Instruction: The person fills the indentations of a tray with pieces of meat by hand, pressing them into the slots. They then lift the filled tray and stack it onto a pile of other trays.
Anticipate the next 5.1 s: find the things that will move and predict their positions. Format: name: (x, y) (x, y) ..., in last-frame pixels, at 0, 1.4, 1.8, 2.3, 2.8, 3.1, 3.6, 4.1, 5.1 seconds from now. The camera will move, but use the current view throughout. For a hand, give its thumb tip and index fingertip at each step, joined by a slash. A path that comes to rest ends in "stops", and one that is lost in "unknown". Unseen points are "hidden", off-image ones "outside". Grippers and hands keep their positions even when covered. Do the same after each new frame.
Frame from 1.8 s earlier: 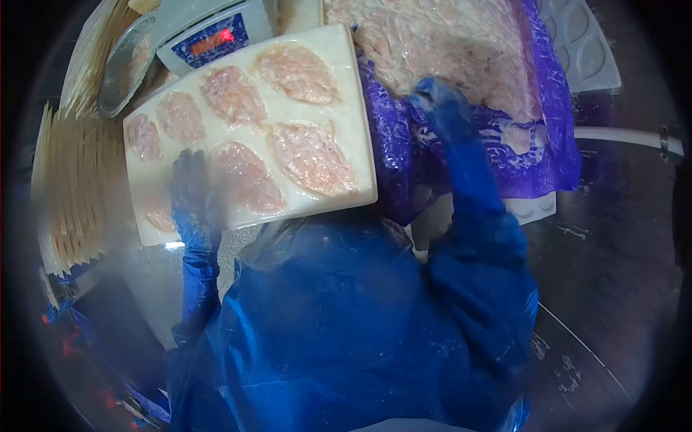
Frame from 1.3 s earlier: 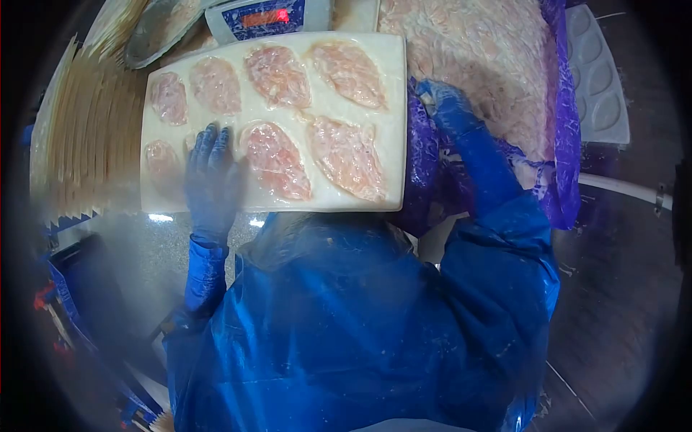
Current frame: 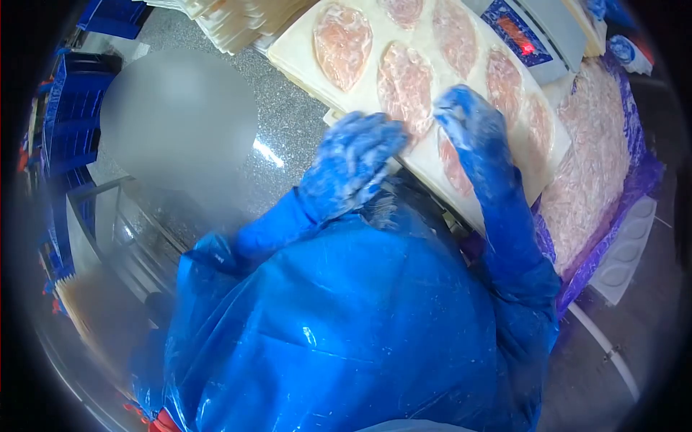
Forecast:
white mould tray filled with meat: (438, 92) (442, 100) (441, 90) (447, 91) (462, 92) (495, 72) (574, 90) (536, 10) hidden
left hand: (390, 169)/(405, 136) (459, 94)/(465, 48) (446, 86)/(448, 41) (323, 25)/outside (294, 14)/(304, 6) outside outside unknown
right hand: (432, 119)/(436, 111) (563, 138)/(570, 131) (567, 133)/(568, 131) (566, 128)/(566, 128) (572, 199)/(568, 179) (586, 186)/(582, 166) (592, 147)/(598, 133) unknown

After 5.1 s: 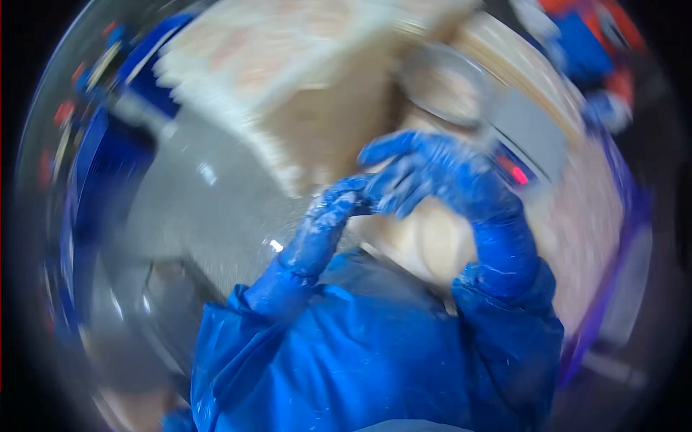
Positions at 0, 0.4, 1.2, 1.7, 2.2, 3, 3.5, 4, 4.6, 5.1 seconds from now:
raw chicken piece: hidden hidden hidden hidden (491, 263) (405, 167) (416, 175) (410, 166) stops
raw chicken piece: hidden hidden hidden (438, 262) (423, 258) stops
left hand: (355, 197)/(377, 183) (555, 283)/(563, 279) (587, 290)/(595, 270) (460, 248)/(468, 236) (499, 261)/(501, 243) (385, 162)/(400, 159) (391, 155)/(406, 144) (436, 176)/(441, 157) (441, 219)/(447, 184) (428, 250)/(434, 242)
right hand: (410, 145)/(373, 157) (549, 293)/(559, 285) (567, 273)/(569, 264) (495, 267)/(499, 261) (497, 261)/(508, 255) (417, 165)/(417, 153) (428, 205)/(415, 196) (496, 246)/(494, 234) (457, 255)/(461, 242) (442, 259)/(446, 253)

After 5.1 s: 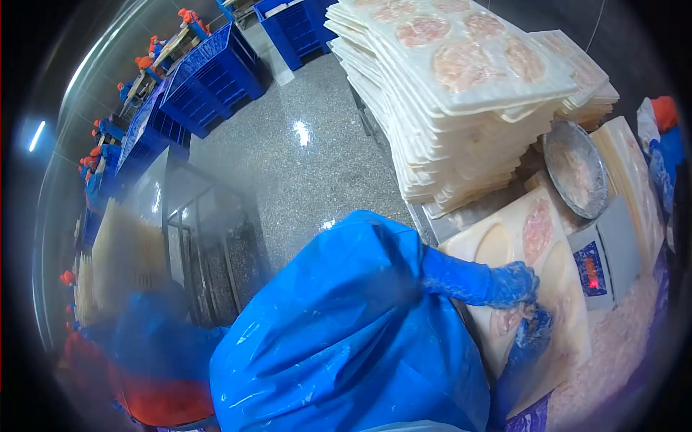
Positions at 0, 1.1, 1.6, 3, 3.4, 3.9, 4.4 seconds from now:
raw chicken piece: (528, 309) (495, 233) (499, 241) (524, 272) stops
raw chicken piece: hidden hidden hidden (548, 300) (557, 274) (554, 273) (550, 284)
left hand: (517, 305)/(524, 300) (477, 230)/(480, 226) (486, 229)/(497, 234) (539, 307)/(548, 292) (547, 256)/(571, 253) (564, 261)/(571, 255) (571, 266)/(588, 250)
right hand: (524, 318)/(529, 314) (500, 253)/(501, 245) (491, 261)/(494, 250) (565, 302)/(574, 296) (557, 302)/(567, 287) (534, 292)/(543, 278) (539, 326)/(544, 316)

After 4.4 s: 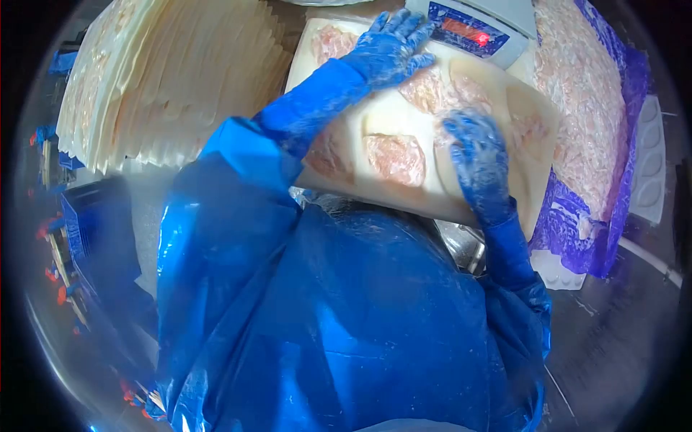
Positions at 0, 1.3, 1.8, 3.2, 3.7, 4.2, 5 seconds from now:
raw chicken piece: (423, 89) (413, 69) stops
raw chicken piece: (395, 159) (391, 167) (393, 163) (489, 168) stops
raw chicken piece: hidden (462, 126) (462, 126) (501, 131) (513, 128) (499, 109) (485, 104)
left hand: (427, 50)/(429, 19) (378, 146)/(398, 129) (389, 167)/(408, 134) (480, 136)/(480, 112) (526, 134)/(525, 119) (504, 45)/(500, 35) (441, 87)/(463, 76)
right hand: (453, 143)/(448, 128) (412, 181)/(401, 163) (419, 207)/(411, 193) (502, 115)/(508, 109) (493, 145)/(479, 113) (481, 194)/(474, 185) (497, 95)/(490, 85)

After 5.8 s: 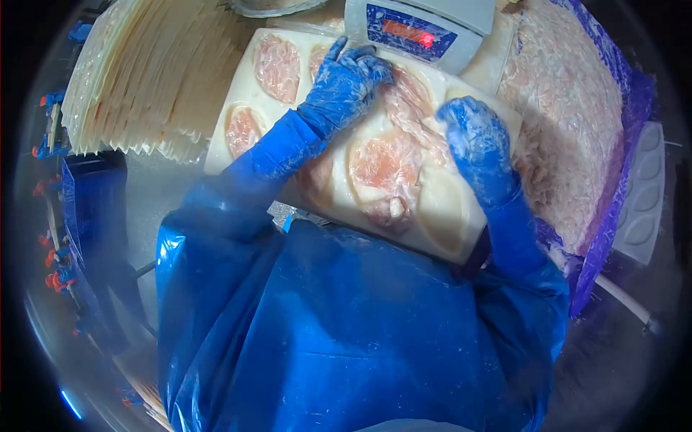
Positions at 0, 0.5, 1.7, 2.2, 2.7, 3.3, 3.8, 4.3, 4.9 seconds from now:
raw chicken piece: (384, 162) (384, 162) (384, 162) (384, 162) (382, 169) (472, 139) (473, 150) (471, 133) (471, 133)
small chicken scrap: (475, 137) (475, 137) (471, 157) (523, 155) hidden hidden hidden hidden hidden
left hand: (374, 84)/(390, 76) (407, 109)/(410, 95) (462, 165)/(468, 133) (493, 163)/(509, 138) (374, 183)/(376, 155) (471, 108)/(473, 91) (461, 144)/(484, 116) (444, 119)/(453, 79) (375, 194)/(376, 175)
right hand: (437, 126)/(436, 118) (415, 160)/(422, 142) (477, 168)/(488, 154) (527, 160)/(545, 147) (389, 174)/(381, 141) (503, 156)/(509, 134) (472, 179)/(483, 142) (473, 188)/(494, 157) (397, 184)/(397, 166)

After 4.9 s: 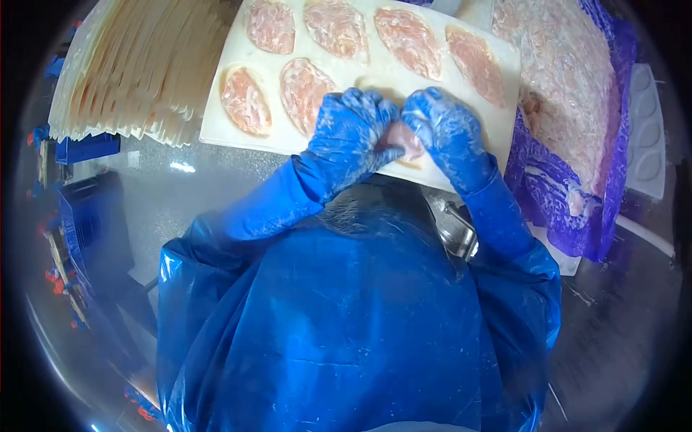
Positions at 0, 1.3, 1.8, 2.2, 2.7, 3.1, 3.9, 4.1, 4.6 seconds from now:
raw chicken piece: (400, 137) (387, 105) (410, 139) (378, 125) (378, 121) (385, 118) (398, 121) stops
left hand: (391, 129)/(390, 107) (372, 100)/(383, 82) (351, 96)/(381, 84) (358, 116)/(377, 98) (343, 119)/(377, 102) (332, 114)/(371, 93) (327, 115)/(316, 64) (359, 153)/(347, 91) (396, 167)/(390, 108)
right hand: (412, 116)/(409, 99) (400, 111)/(401, 89) (423, 144)/(424, 127) (394, 132)/(398, 107) (398, 123)/(397, 115) (408, 152)/(390, 137) (414, 144)/(433, 101) (491, 124)/(506, 99) (445, 104)/(447, 95)

